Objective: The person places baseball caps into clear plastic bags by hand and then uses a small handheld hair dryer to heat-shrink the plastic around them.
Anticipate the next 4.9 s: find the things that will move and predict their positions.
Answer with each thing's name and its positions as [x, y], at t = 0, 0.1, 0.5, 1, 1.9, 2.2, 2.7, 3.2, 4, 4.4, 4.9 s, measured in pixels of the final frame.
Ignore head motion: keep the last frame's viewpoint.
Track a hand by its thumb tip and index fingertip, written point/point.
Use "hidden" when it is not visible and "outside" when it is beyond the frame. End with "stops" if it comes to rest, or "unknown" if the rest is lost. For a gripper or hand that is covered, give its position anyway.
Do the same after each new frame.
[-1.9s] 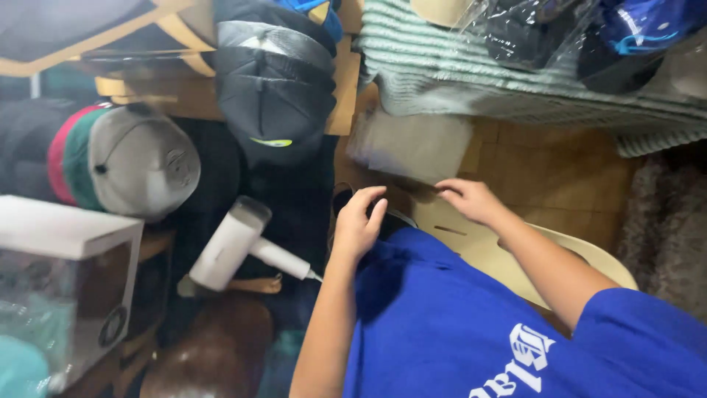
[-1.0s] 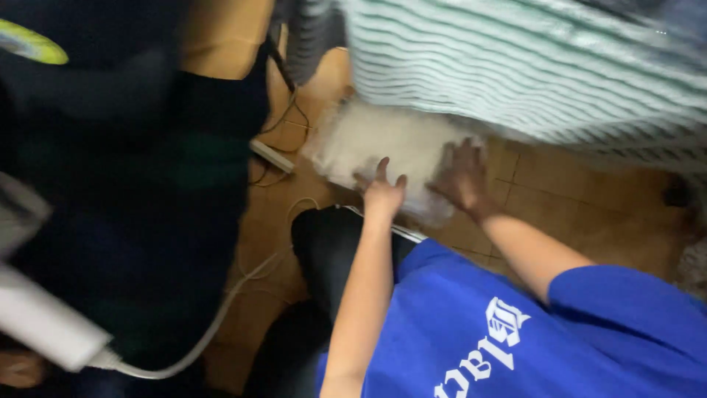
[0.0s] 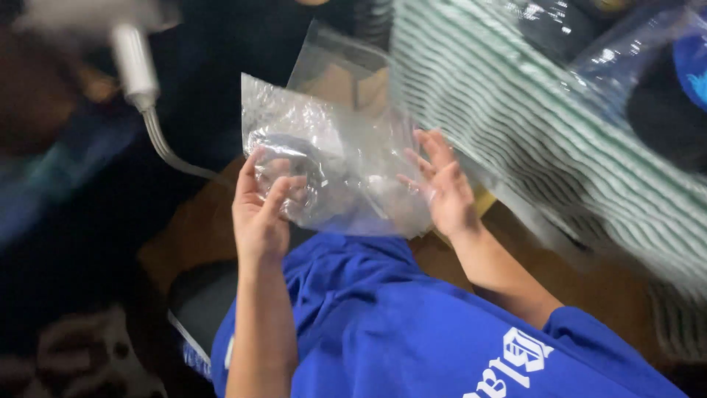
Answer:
clear plastic bag: [337, 166] [314, 167] [220, 256] [293, 323] [249, 226] [269, 228] [222, 395] [56, 178] [46, 158] outside outside
left hand: [284, 180]/[255, 150] [257, 206]/[237, 176] [184, 313]/[175, 316] [164, 346]/[178, 305] outside outside outside outside outside outside outside
right hand: [455, 159]/[433, 130] [451, 152]/[429, 138] [376, 217]/[375, 208] [395, 293]/[396, 300] [503, 88]/[532, 70] [531, 91]/[535, 83] [360, 266]/[322, 219] [281, 138]/[265, 133] [182, 40]/[169, 33] outside outside

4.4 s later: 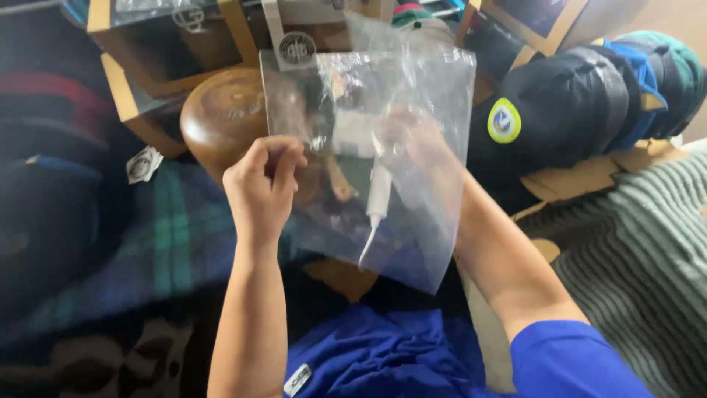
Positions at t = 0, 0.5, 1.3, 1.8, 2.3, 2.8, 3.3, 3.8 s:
clear plastic bag: [370, 160] [281, 125] [246, 149] [272, 175] [286, 158] [286, 167] [276, 146] [316, 147]
left hand: [295, 142]/[301, 157] [135, 100]/[137, 109] [61, 121]/[40, 116] [286, 130]/[272, 104] [242, 71]/[235, 68] [265, 117]/[263, 106] [245, 94]/[238, 90] [242, 94]/[238, 90]
right hand: [385, 150]/[380, 131] [430, 88]/[428, 101] [399, 91]/[396, 101] [412, 95]/[407, 108] [412, 94]/[406, 110] [412, 93]/[405, 103] [452, 168]/[456, 142] [462, 162]/[458, 154]

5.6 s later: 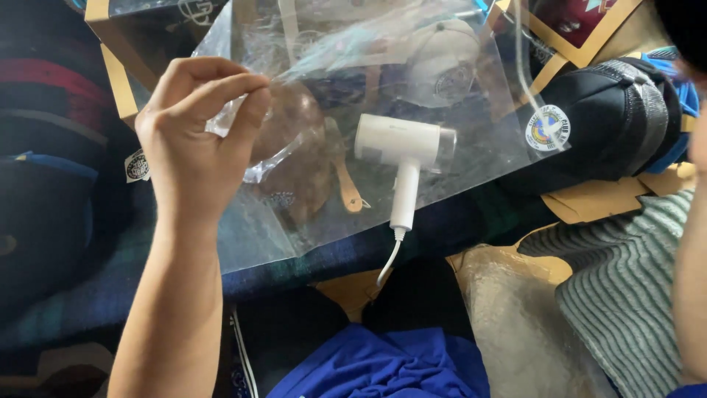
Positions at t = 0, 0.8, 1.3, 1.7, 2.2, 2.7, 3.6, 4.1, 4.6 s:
clear plastic bag: [348, 133] [322, 120] [291, 123] [284, 143] [300, 157] [280, 191] [279, 107] [491, 80] [480, 97]
black cap with yellow round logo: hidden [585, 73] [479, 131] [468, 129] [467, 135] [454, 218] [325, 103] [498, 62] [473, 55]
left hand: [266, 91]/[263, 76] [234, 50]/[227, 38] [174, 14]/[158, 9] [207, 47]/[191, 39] [241, 82]/[247, 54] [441, 211]/[442, 120] [519, 206]/[501, 126] [356, 189]/[323, 141] [451, 200]/[457, 157]

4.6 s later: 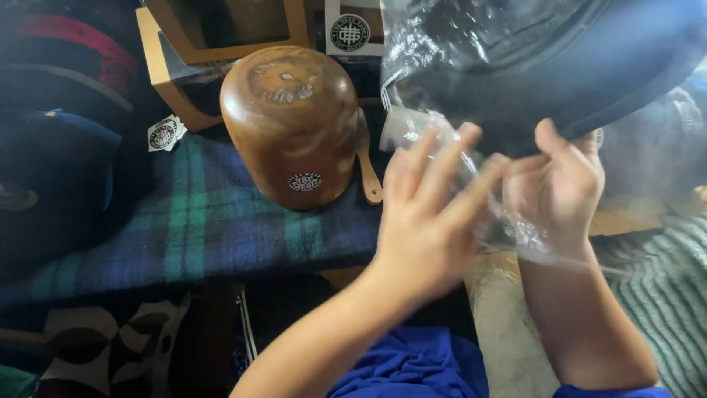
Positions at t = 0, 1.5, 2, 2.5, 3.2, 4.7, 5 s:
clear plastic bag: [530, 105] [482, 133] [465, 154] [471, 174] [479, 175] [491, 204] [487, 174]
black cap with yellow round logo: [541, 61] [458, 91] [444, 106] [464, 144] [472, 126] [479, 123] [486, 120]
left hand: [488, 204]/[502, 161] [411, 199]/[378, 155] [413, 212]/[401, 175] [428, 201]/[402, 168] [420, 196]/[410, 187] [411, 154]/[401, 144] [403, 163]/[402, 147]
right hand: [545, 133]/[558, 98] [507, 141]/[513, 162] [479, 174]/[478, 144] [482, 207]/[481, 174] [485, 234]/[502, 193] [601, 163]/[590, 165] [613, 161]/[599, 168]

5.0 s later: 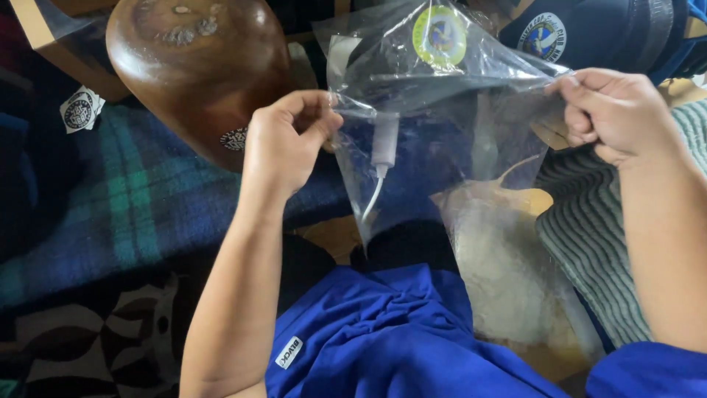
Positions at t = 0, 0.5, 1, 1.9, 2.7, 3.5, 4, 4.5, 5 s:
clear plastic bag: [436, 116] [438, 102] [482, 67] [403, 105] [406, 118] [429, 119] [421, 129] [427, 146] [419, 170]
black cap with yellow round logo: [425, 55] [431, 55] [492, 58] [404, 115] [406, 124] [425, 128] [418, 138] [422, 154] [421, 185]
left hand: [340, 120]/[336, 103] [330, 105]/[339, 113] [341, 104]/[327, 81] [342, 171]/[339, 175] [311, 196]/[291, 181] [481, 250]/[473, 228] [340, 187]/[339, 183] [360, 190]/[336, 168] [371, 212]/[338, 166]
right hand: [568, 79]/[555, 88] [615, 65]/[595, 65] [675, 91]/[650, 62] [459, 50]/[457, 30] [516, 4]/[503, 3] [551, 74]/[570, 31] [491, 188]/[487, 197] [504, 202]/[506, 189] [484, 205]/[481, 186]

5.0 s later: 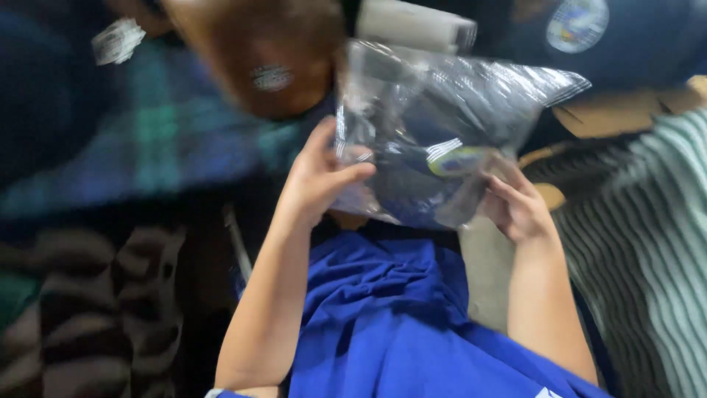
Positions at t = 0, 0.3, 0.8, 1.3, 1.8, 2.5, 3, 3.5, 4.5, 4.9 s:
clear plastic bag: [431, 133] [372, 168] [106, 290] outside outside outside hidden hidden hidden hidden
black cap with yellow round logo: [431, 149] [366, 191] [108, 298] outside outside outside hidden hidden hidden hidden
clear plastic bag: hidden hidden hidden hidden hidden hidden hidden hidden [561, 257] [546, 271]
left hand: [375, 168]/[347, 118] [240, 250]/[245, 222] outside/[2, 341] outside outside outside outside [231, 249]/[236, 222] [548, 261]/[549, 236] [536, 242]/[518, 211]
right hand: [493, 179]/[494, 159] [458, 201]/[450, 188] [214, 285]/[212, 272] [24, 349]/[24, 335] outside outside [28, 341]/[18, 328] [351, 237]/[343, 216] [524, 289]/[547, 272] [532, 297]/[540, 284]

